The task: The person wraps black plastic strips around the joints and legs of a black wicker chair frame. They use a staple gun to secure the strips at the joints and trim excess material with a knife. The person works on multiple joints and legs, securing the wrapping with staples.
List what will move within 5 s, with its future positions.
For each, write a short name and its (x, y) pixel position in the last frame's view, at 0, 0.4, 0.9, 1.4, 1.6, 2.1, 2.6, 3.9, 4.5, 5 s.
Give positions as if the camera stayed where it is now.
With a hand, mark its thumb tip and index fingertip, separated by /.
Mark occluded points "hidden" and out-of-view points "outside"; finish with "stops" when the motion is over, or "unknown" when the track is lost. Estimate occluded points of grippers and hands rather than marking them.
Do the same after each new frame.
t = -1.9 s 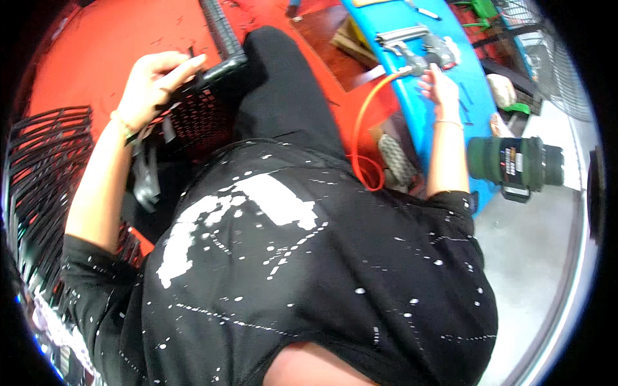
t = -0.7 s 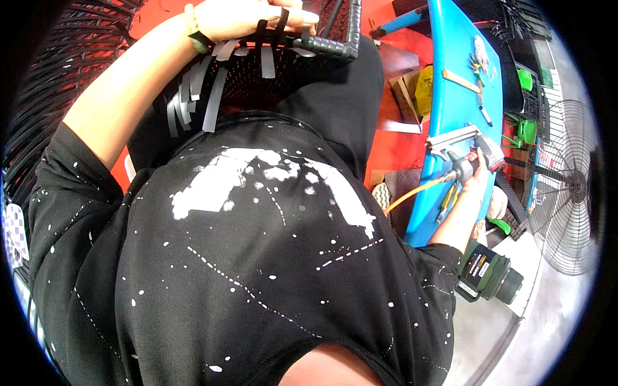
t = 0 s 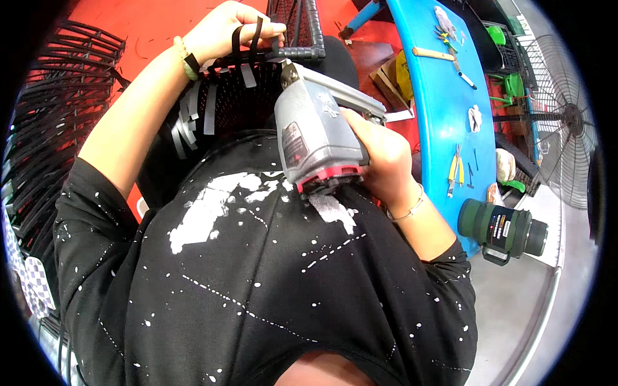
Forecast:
black wicker chair frame: (259, 64) (262, 51) (260, 52) stops
grey pneumatic staple gun: (323, 125) (317, 108) stops
left hand: (277, 31)/(270, 42) (289, 19)/(280, 31) (297, 18)/(290, 32) stops
right hand: (350, 153)/(339, 108) (345, 140)/(334, 95) (344, 142)/(327, 98) (347, 141)/(331, 97) stops

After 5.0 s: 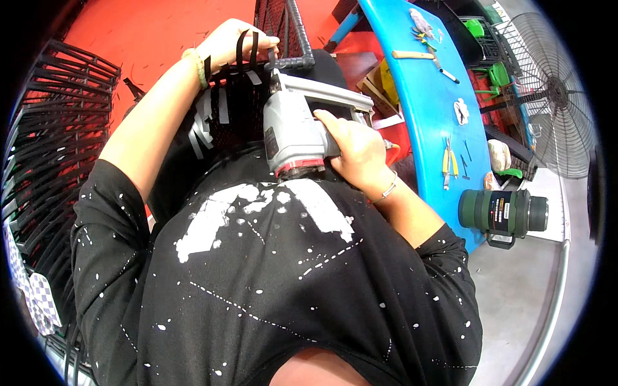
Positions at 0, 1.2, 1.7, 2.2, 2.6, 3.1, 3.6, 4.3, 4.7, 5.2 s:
black wicker chair frame: (245, 77) (248, 77) (248, 77) (265, 72) (257, 80) (260, 86) stops
grey pneumatic staple gun: (306, 122) (308, 122) (309, 122) (424, 96) (426, 116) (439, 106) stops
yellow-handled snips: (449, 160) (449, 160) (449, 160) (449, 160) (449, 160) (449, 160) (450, 159) (452, 157) (467, 157) (316, 91)
left hand: (279, 41)/(271, 55) (283, 42)/(274, 57) (283, 43)/(276, 55) (276, 53)/(268, 62) (242, 82)/(248, 61) (235, 95)/(240, 82) (248, 92)/(245, 70) (253, 101)/(246, 83) (259, 97)/(250, 79) (259, 95)/(252, 75)
right hand: (335, 152)/(318, 111) (334, 153)/(321, 114) (338, 148)/(322, 111) (400, 121)/(409, 112) (432, 109)/(426, 108) (451, 118)/(451, 126) (442, 168)/(448, 172) (443, 153)/(455, 165) (462, 153)/(466, 159) (327, 110)/(341, 73)

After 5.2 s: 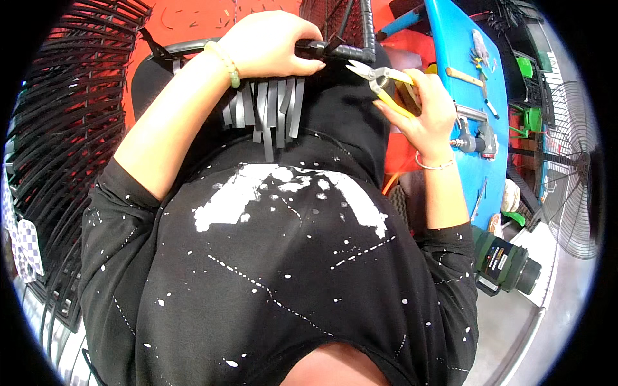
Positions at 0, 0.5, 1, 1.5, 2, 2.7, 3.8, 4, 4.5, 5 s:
black wicker chair frame: (314, 52) (315, 50) (318, 53) (323, 55) (309, 51) (276, 43) (263, 84) (259, 83) (259, 85) (271, 94)
yellow-handled snips: (384, 83) (364, 67) (400, 66) (490, 166) hidden hidden hidden hidden hidden hidden
left hand: (316, 64)/(313, 41) (316, 66)/(314, 43) (315, 63)/(314, 41) (318, 55)/(329, 45) outside (193, 12)/(188, 30) (228, 106)/(229, 80) (228, 105)/(229, 75) (232, 109)/(231, 75) (238, 127)/(244, 97)
right hand: (378, 101)/(405, 71) (365, 87)/(390, 58) (385, 79)/(407, 62) (478, 159)/(492, 168) (475, 158)/(491, 163) (350, 38)/(328, 6) (292, 116)/(241, 49) (290, 117)/(243, 53) (283, 120)/(240, 57) (291, 122)/(256, 76)

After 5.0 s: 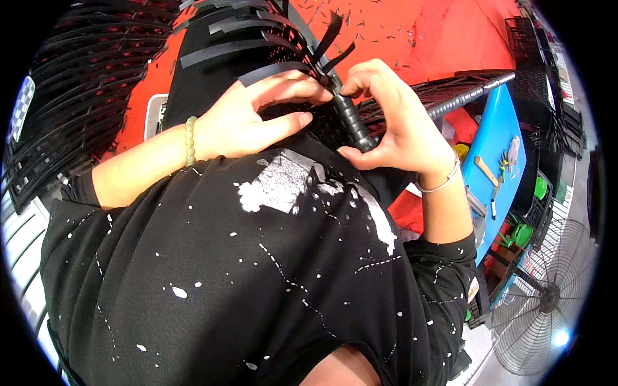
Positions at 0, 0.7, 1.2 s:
black wicker chair frame: (346, 111) (343, 116) (315, 138)
left hand: (300, 120)/(321, 98) (290, 123)/(314, 90) (225, 179)/(252, 150)
right hand: (347, 145)/(347, 90) (353, 167)/(370, 105) (340, 231)/(353, 154)

